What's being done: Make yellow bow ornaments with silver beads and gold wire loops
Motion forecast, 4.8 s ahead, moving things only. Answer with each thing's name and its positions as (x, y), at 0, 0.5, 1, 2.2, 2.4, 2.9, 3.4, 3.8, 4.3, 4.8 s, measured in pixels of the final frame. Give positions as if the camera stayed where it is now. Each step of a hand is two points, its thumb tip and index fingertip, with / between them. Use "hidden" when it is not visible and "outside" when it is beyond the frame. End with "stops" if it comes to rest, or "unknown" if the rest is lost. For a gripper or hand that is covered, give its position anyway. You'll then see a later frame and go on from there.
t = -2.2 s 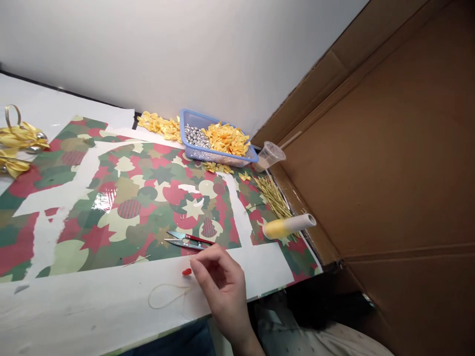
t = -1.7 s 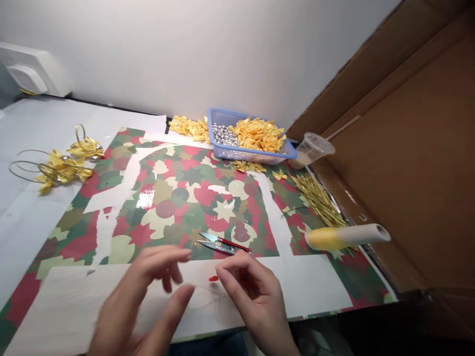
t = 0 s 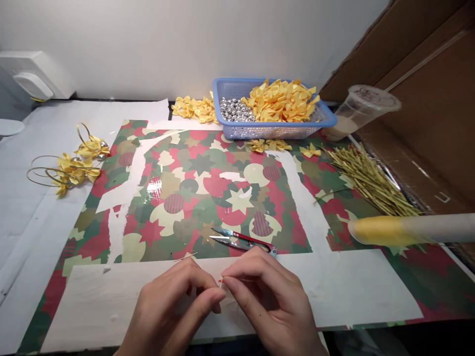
thin yellow thread: (222, 284) (227, 280) (232, 281) (229, 276) (228, 278) (229, 280) (232, 284) (237, 295) (232, 300) (234, 295)
left hand: (214, 281)/(210, 305) (218, 282)/(227, 293) (221, 283)/(234, 293) (212, 287)/(224, 291) (213, 288)/(223, 291) (212, 291)/(224, 292) (216, 296)/(226, 293) (216, 296)/(226, 300) (213, 293)/(221, 296) (214, 294)/(222, 299)
right hand: (228, 277)/(222, 288) (232, 276)/(226, 282) (237, 270)/(231, 278) (236, 271)/(229, 282) (236, 272)/(228, 285) (230, 277)/(221, 282) (231, 281)/(228, 279) (241, 272)/(231, 284) (234, 285)/(229, 288) (246, 286)/(235, 300)

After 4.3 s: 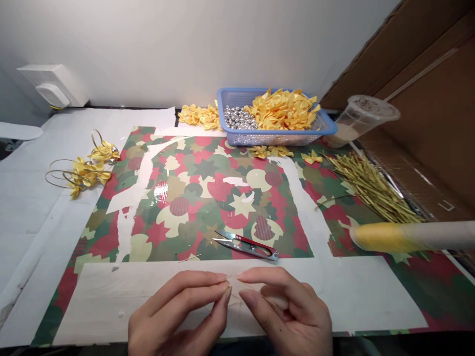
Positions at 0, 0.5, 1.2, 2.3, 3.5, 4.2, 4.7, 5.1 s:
thin yellow thread: (235, 299) (237, 294) (241, 304) (210, 303) (231, 300) (234, 299) stops
sewing needle: (186, 259) (186, 259) (186, 259) hidden (223, 278) stops
left hand: (217, 292)/(225, 294) (217, 293)/(226, 297) (217, 298)/(227, 304) (184, 293)/(196, 297) (208, 279)/(208, 285) (212, 285)/(205, 305) (213, 284)/(200, 313) (207, 281)/(184, 323)
right hand: (237, 285)/(232, 287) (248, 286)/(238, 299) (267, 329)/(270, 354) (221, 287)/(213, 298) (246, 284)/(244, 292) stops

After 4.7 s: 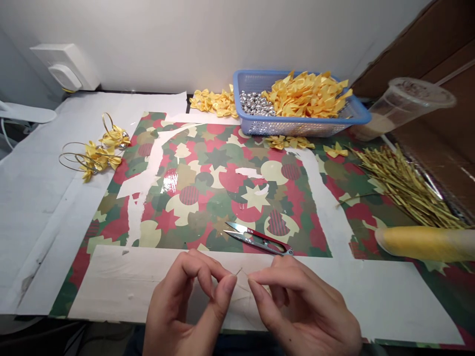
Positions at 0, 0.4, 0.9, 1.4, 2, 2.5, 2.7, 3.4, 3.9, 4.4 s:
thin yellow thread: (243, 290) (243, 289) (243, 300) (238, 290) (247, 291) (245, 291) (244, 291) (233, 290) (232, 293) (224, 291)
left hand: (222, 274)/(209, 303) (216, 271)/(193, 310) (221, 278)/(193, 325) (219, 280)/(189, 329) (228, 287)/(241, 287) (225, 282)/(236, 287) (224, 283)/(233, 288) (197, 257)/(199, 258) (181, 257)/(179, 257) (214, 285)/(219, 277)
right hand: (256, 280)/(251, 287) (257, 278)/(253, 284) (255, 305)/(261, 318) (243, 282)/(235, 283) (252, 280)/(247, 286) (253, 276)/(250, 284) (253, 279)/(251, 285) (255, 273)/(251, 279) (259, 268)/(255, 279) (239, 282)/(232, 290)

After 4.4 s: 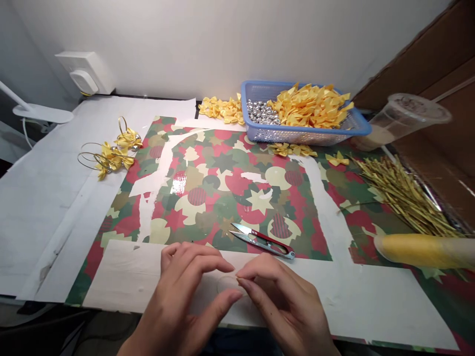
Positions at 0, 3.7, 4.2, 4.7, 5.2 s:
thin yellow thread: (232, 284) hidden hidden (219, 295) (217, 305)

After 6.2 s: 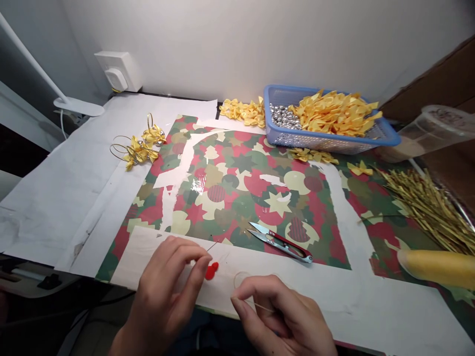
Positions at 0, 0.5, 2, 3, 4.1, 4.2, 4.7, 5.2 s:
thin yellow thread: (249, 295) (246, 283) (254, 281) (276, 277) (283, 273) (284, 273) (285, 274) (285, 277)
sewing needle: (210, 247) (210, 247) (210, 247) (270, 268) (281, 270) (281, 270) (281, 270) (271, 265)
left hand: (198, 258)/(207, 269) (209, 293)/(229, 292) (215, 286)/(230, 303) (252, 267)/(250, 271) (270, 270)/(236, 279) (271, 268)/(236, 279) (271, 269)/(235, 281) (266, 274)/(232, 288)

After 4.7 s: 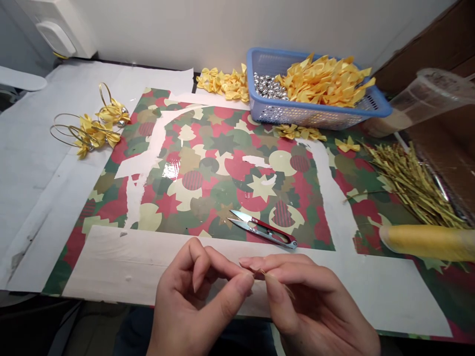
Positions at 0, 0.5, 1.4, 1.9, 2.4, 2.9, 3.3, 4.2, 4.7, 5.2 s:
thin yellow thread: (261, 276) (261, 279) (242, 281) (233, 285) (230, 288) (229, 289) (232, 285) (236, 282) stops
sewing needle: (256, 273) (244, 268) (224, 259) (174, 241) (171, 243) (167, 246) (163, 249) stops
left hand: (246, 270)/(203, 290) (241, 275)/(200, 297) (208, 261)/(172, 300) (167, 247)/(158, 258) (184, 269)/(190, 271) (186, 274)/(197, 282) (213, 276)/(215, 280) (228, 283)/(231, 290) (237, 287)/(236, 298) (234, 278)/(235, 291)
right hand: (260, 273)/(268, 283) (258, 272)/(268, 278) (264, 265)/(270, 274) (261, 260)/(261, 273) (258, 264)/(258, 276) (251, 268)/(251, 283) (249, 273)/(247, 286) (245, 272)/(243, 284) (242, 278)/(240, 291) (243, 280)/(243, 296)

